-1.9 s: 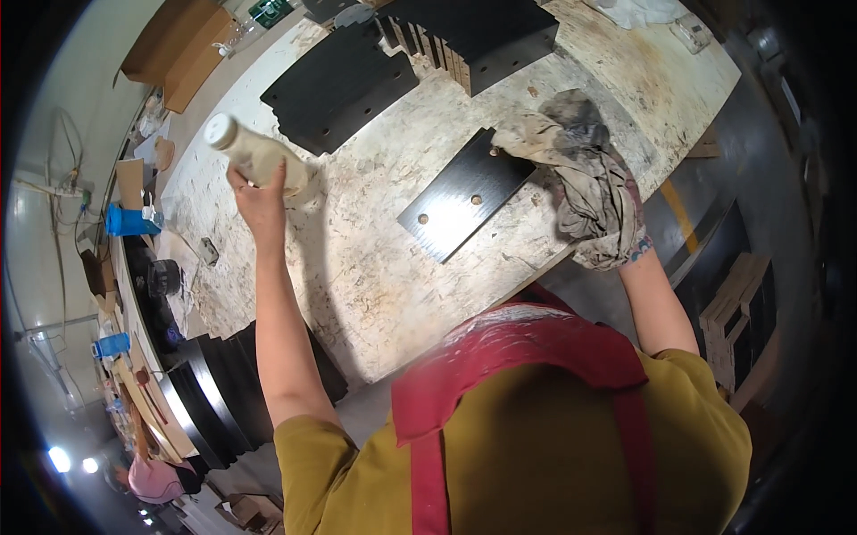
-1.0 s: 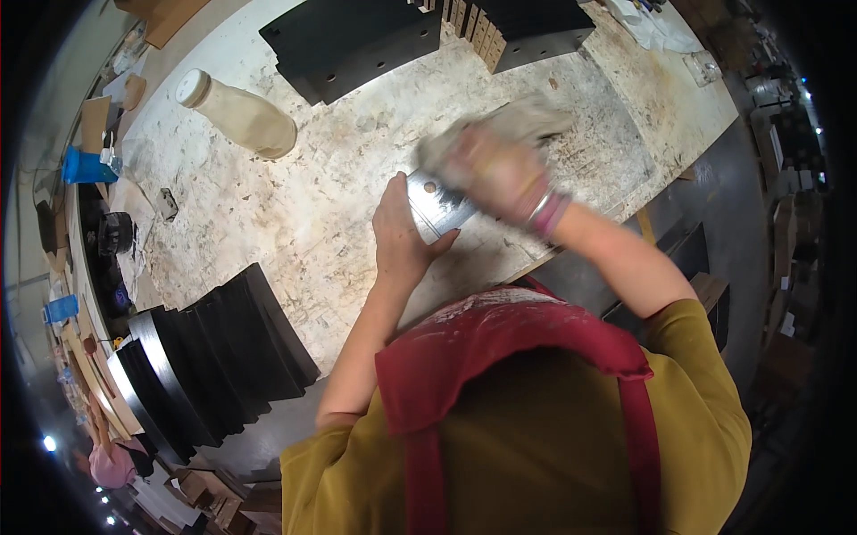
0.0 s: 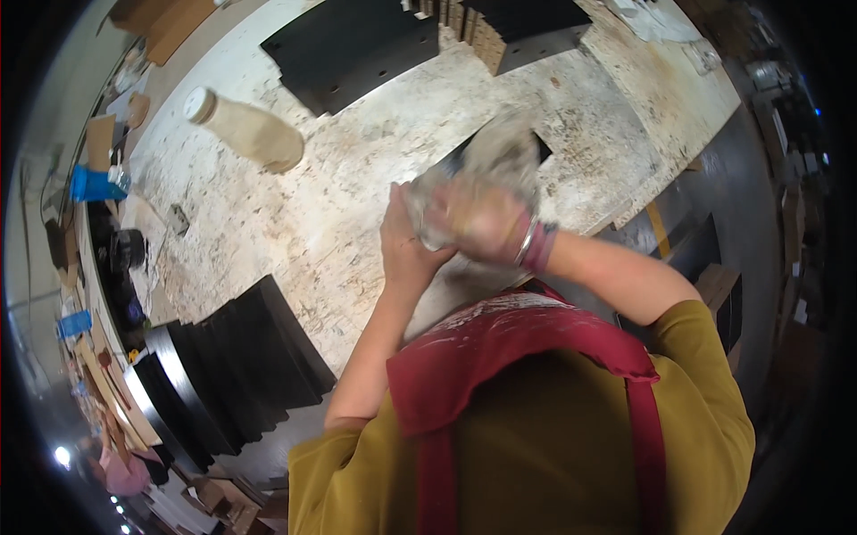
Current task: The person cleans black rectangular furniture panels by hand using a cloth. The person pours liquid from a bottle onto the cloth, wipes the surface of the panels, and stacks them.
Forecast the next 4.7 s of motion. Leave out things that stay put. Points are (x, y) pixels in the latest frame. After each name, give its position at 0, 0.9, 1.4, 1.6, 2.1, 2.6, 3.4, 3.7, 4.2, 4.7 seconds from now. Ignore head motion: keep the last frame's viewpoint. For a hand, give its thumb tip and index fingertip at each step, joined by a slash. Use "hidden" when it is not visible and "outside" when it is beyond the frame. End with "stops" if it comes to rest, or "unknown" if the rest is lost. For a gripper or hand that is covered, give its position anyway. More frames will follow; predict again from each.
stained grey cloth: (482, 171) (553, 152) (532, 135) (492, 168) (596, 159) (564, 206) (554, 210) (591, 191) (568, 214) (586, 219)
black rectangular panel with three holes: (469, 163) (478, 174) (477, 175) (473, 149) (492, 161) (538, 222) (561, 194) (554, 196) (554, 191) (550, 189)
left hand: (458, 240)/(395, 188) (454, 239)/(399, 184) (454, 240)/(396, 184) (457, 241)/(401, 187) (466, 220)/(449, 161) (494, 214)/(533, 230) (499, 205)/(529, 222) (500, 200)/(543, 215) (501, 203)/(536, 213) (494, 202)/(529, 217)
right hand: (444, 217)/(433, 208) (548, 152)/(543, 127) (517, 129)/(515, 118) (446, 205)/(445, 192) (601, 143)/(610, 129) (543, 223)/(530, 196) (545, 231)/(540, 219) (568, 228)/(565, 210) (570, 241)/(564, 225) (573, 237)/(562, 211)

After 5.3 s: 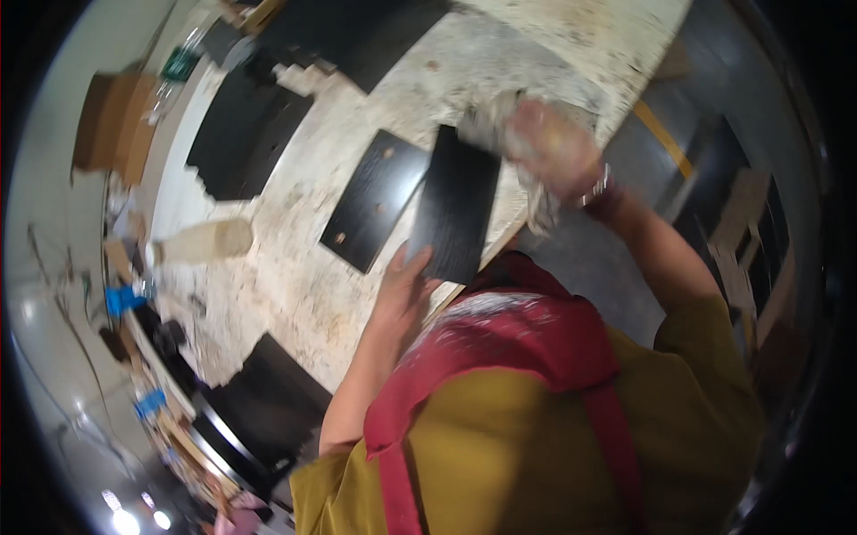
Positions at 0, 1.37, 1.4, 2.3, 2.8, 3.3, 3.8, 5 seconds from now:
stained grey cloth: (520, 144) (561, 108) (561, 106) (395, 199) (386, 156) (445, 136) (458, 101) (501, 102)
black rectangular panel with three holes: (454, 205) (260, 398) (261, 397) (267, 379) stops
black rectangular panel with three holes: (375, 199) (375, 199) (375, 199) (394, 190) (392, 202) (401, 193) stops
left hand: (433, 244)/(431, 228) (313, 374)/(286, 375) (314, 369)/(286, 370) (394, 259)/(325, 229) (397, 258)/(334, 231) (398, 259)/(332, 229) (395, 262)/(326, 233) (401, 262)/(348, 221)
right hand: (523, 156)/(513, 125) (553, 86)/(547, 63) (553, 85)/(548, 63) (368, 223)/(359, 224) (386, 160)/(372, 152) (426, 142)/(413, 138) (441, 97)/(430, 82) (484, 72)/(487, 49)

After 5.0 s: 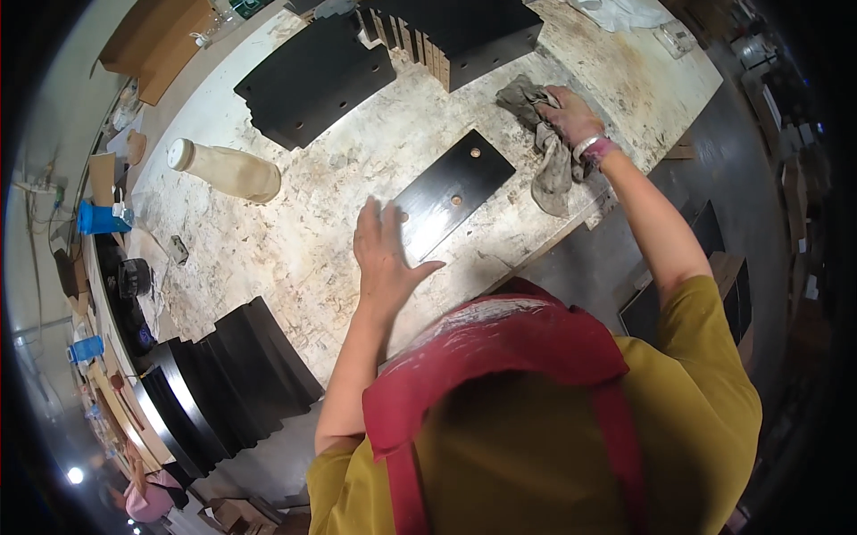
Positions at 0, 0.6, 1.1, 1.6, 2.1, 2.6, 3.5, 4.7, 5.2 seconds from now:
stained grey cloth: (542, 136) (452, 185) (505, 142) (514, 162) (504, 181) (536, 186) (528, 183) (514, 121) (471, 156)
black rectangular panel with three holes: (449, 195) (446, 224) (446, 217) (417, 207) (422, 210) (427, 212) (261, 370) (263, 358) (263, 358)
black rectangular panel with three holes: (494, 56) (494, 56) (494, 56) (494, 56) (494, 56) (494, 56) (494, 56) (480, 170) (487, 178)
left hand: (430, 259)/(393, 205) (396, 236)/(448, 240) (387, 243)/(440, 244) (436, 231)/(392, 184) unknown
right hand: (536, 107)/(540, 89) (465, 188)/(466, 188) (496, 140)/(498, 125) (516, 157)/(514, 134) (469, 192)/(458, 172) (520, 159)/(519, 133) (520, 164)/(526, 136) (502, 147)/(483, 127) (465, 171)/(451, 158)

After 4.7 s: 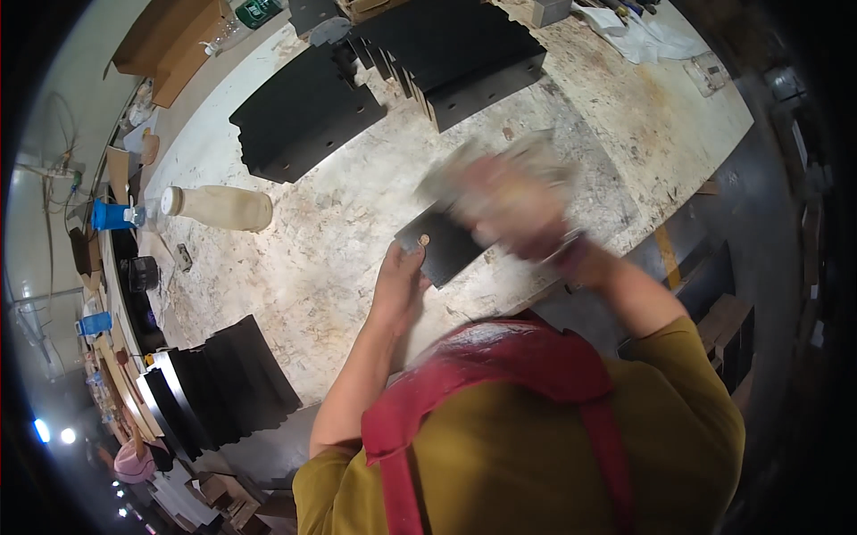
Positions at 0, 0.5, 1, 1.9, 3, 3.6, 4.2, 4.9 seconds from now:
translucent plastic bottle with white cap: (222, 207) (222, 207) (222, 207) (379, 235) (224, 231) stops
stained grey cloth: (498, 181) (453, 209) (556, 195) (499, 254) (461, 224) (463, 225) (465, 238) (433, 246)
black rectangular panel with three holes: (453, 234) (459, 242) (420, 278) (420, 278) (415, 275) (424, 263) (413, 273) (418, 268)
left hand: (420, 242)/(423, 235) (424, 256)/(424, 248) (256, 238)/(223, 235) (371, 243)/(408, 204) (418, 319)/(365, 266) (422, 304)/(381, 258) (414, 308)/(365, 263) (411, 308)/(360, 264)
right hand: (481, 208)/(463, 185) (446, 224)/(433, 209) (594, 181)/(570, 163) (523, 234)/(493, 227) (456, 223)/(464, 202) (430, 217)/(430, 203) (423, 250)/(419, 241) (387, 280)/(383, 277)

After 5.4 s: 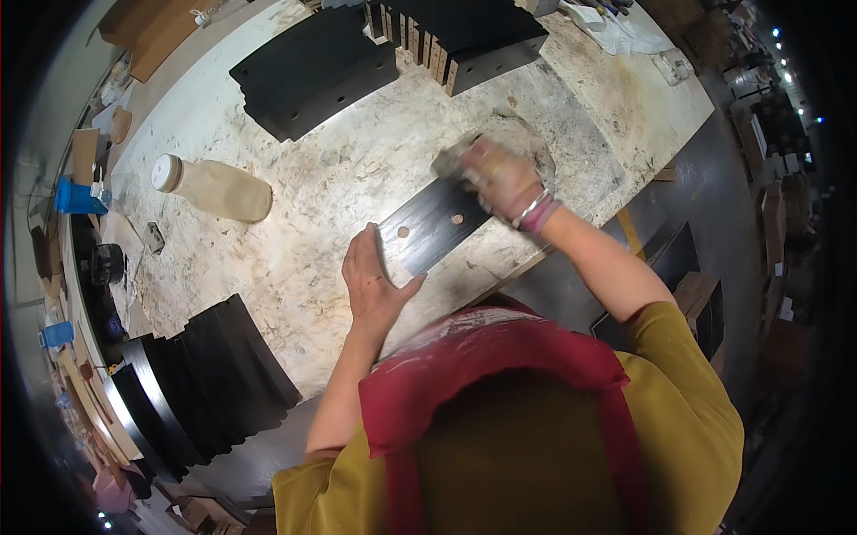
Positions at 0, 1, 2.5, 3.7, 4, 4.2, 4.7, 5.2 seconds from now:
stained grey cloth: (489, 158) (456, 198) (534, 154) (500, 165) (487, 182) (460, 242) (521, 199) (513, 196)
black rectangular panel with three holes: (435, 223) (441, 219) (433, 219) (420, 220) (419, 214) (418, 215) (405, 220) (391, 205)
left hand: (417, 277)/(369, 228) (417, 276)/(375, 228) (389, 242)/(438, 244) (383, 247)/(431, 244) (380, 244)/(430, 239) (372, 251)/(414, 245) (359, 250)/(410, 249) (388, 212)/(343, 192)
right hand: (474, 170)/(466, 157) (457, 206)/(448, 196) (513, 151)/(506, 140) (464, 157)/(452, 144) (451, 187)/(446, 176) (420, 264)/(400, 259) (510, 159)/(512, 139) (506, 163)/(507, 141)

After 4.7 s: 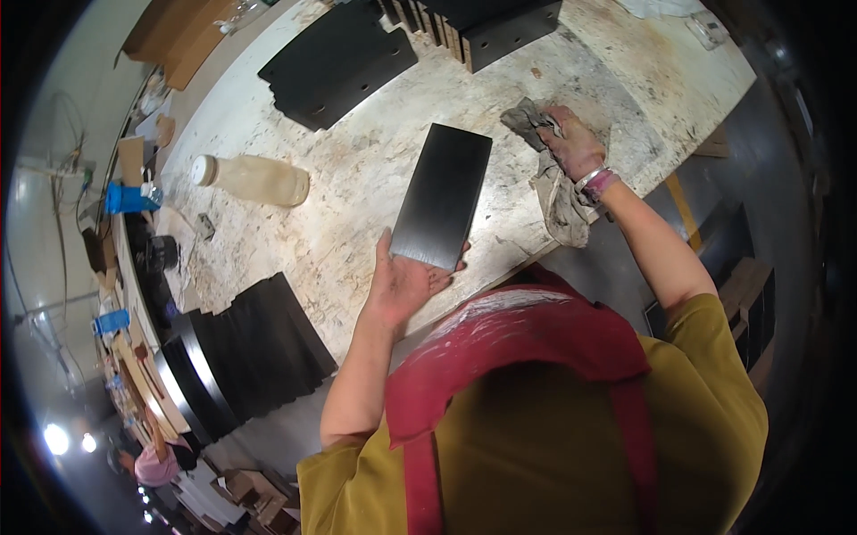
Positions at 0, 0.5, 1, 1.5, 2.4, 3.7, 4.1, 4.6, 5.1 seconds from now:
translucent plastic bottle with white cap: (257, 179) (257, 179) (257, 179) (257, 179) (257, 179) (249, 167) (248, 131) (242, 136) (482, 153)
stained grey cloth: (556, 171) (546, 169) (541, 167) (547, 163) (572, 63) (612, 144) (591, 190) (590, 188) (542, 135)
black rectangular panel with three holes: (442, 197) (421, 184) (428, 172) (343, 245) (279, 330) (279, 330) (279, 330) (279, 330) hidden
black rectangular panel with three holes: (516, 35) (516, 35) (516, 35) (516, 35) (505, 51) (477, 184) stops
left hand: (390, 226)/(441, 224) (415, 189)/(372, 173) (444, 194)/(408, 158) (356, 261)/(305, 247) (477, 74)/(460, 64) (280, 186)/(243, 195) (257, 148)/(230, 158) (253, 131)/(223, 144) (435, 207)/(416, 137)
right hand: (540, 131)/(541, 110) (536, 135)/(536, 112) (536, 135)/(531, 111) (538, 135)/(535, 113) (581, 40)/(569, 37) (642, 126)/(618, 110) (615, 168)/(591, 156) (622, 174)/(599, 158) (542, 98)/(522, 89)

